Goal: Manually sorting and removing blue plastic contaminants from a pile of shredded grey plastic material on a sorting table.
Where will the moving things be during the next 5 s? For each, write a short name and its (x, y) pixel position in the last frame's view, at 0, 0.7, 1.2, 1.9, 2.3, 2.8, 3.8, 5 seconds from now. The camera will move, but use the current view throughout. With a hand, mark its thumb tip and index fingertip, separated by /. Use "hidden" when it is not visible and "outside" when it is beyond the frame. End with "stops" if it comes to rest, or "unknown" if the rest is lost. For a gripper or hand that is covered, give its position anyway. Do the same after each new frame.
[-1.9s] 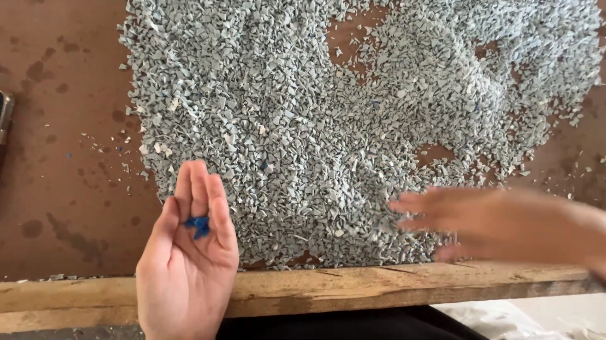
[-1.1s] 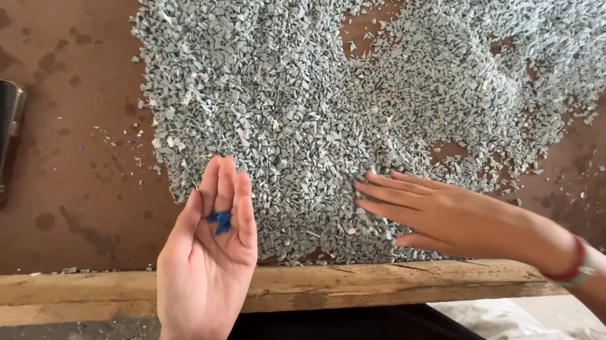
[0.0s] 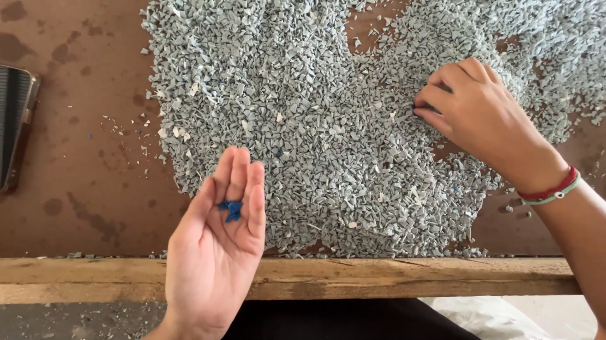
bunch of blue plastic fragments: (231, 210) (281, 219) (331, 227) (293, 219) (287, 222) (284, 222) (294, 228) (297, 213)
pile of shredded grey plastic: (343, 109) (343, 109) (343, 109) (334, 114) (326, 113) (331, 104) (347, 92) (343, 97)
left hand: (209, 184)/(232, 150) (265, 190)/(296, 161) (321, 191)/(360, 167) (277, 189)/(317, 164) (272, 190)/(315, 167) (267, 194)/(309, 171) (274, 198)/(318, 182) (280, 185)/(316, 160)
right hand: (420, 116)/(424, 104) (429, 107)/(428, 103) (401, 229)/(389, 222) (421, 73)/(395, 69) (351, 192)/(344, 118) (412, 185)/(383, 158) (431, 211)/(391, 178) (432, 105)/(427, 110)

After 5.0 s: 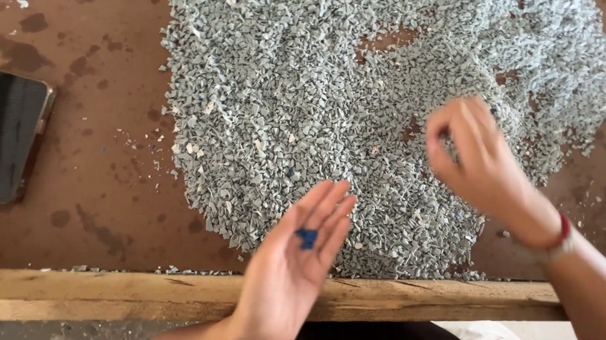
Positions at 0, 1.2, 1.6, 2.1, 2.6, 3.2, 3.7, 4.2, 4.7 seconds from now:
bunch of blue plastic fragments: (307, 237) (293, 239) (298, 243) (289, 243) (293, 241) (291, 236) (369, 243) (346, 232) (310, 231)
left hand: (292, 210)/(326, 185) (275, 208)/(316, 187) (284, 212)/(322, 193) (272, 211)/(310, 189) (277, 211)/(314, 189) (270, 207)/(307, 186) (376, 211)/(396, 192) (352, 202)/(373, 187) (296, 202)/(327, 182)
right hand: (436, 136)/(431, 140) (395, 243)/(370, 171) (503, 187)/(485, 170) (458, 265)/(438, 193) (480, 167)/(468, 153) (465, 168)/(456, 157) (437, 194)/(440, 197) (519, 140)/(535, 139) (478, 169)/(472, 154)

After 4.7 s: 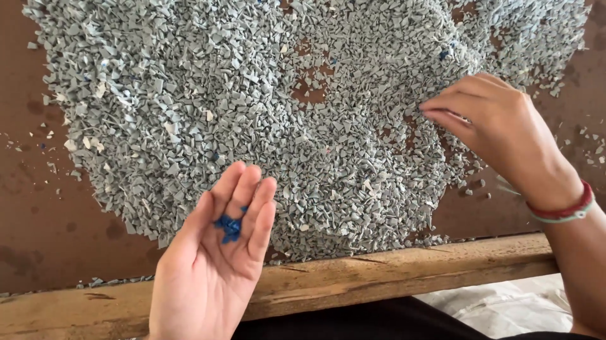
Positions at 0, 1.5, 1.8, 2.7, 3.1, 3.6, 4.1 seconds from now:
bunch of blue plastic fragments: (228, 228) (227, 230) (226, 233) (224, 234) (224, 233) (221, 236) (219, 237)
left hand: (208, 197)/(243, 167) (203, 201)/(243, 172) (201, 204)/(239, 177) (197, 205)/(234, 178) (198, 205)/(233, 177) (195, 206)/(223, 182) (192, 207)/(224, 183)
right hand: (430, 127)/(422, 110) (438, 142)/(427, 126) (466, 98)/(467, 89) (522, 63)/(533, 60) (461, 94)/(457, 121) (479, 62)/(460, 101) (441, 79)/(400, 88)

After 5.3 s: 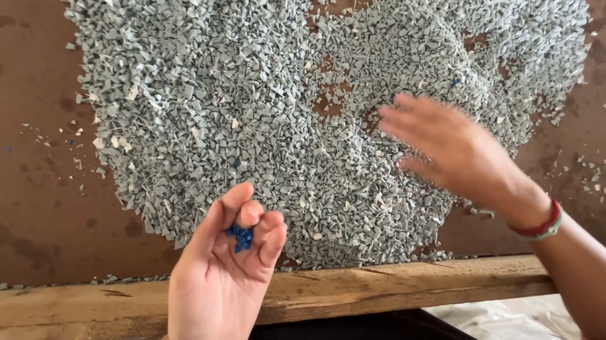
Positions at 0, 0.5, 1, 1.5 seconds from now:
right hand: (399, 179)/(373, 133) (394, 100)/(400, 89) (396, 99)/(400, 87) (396, 100)/(405, 85)

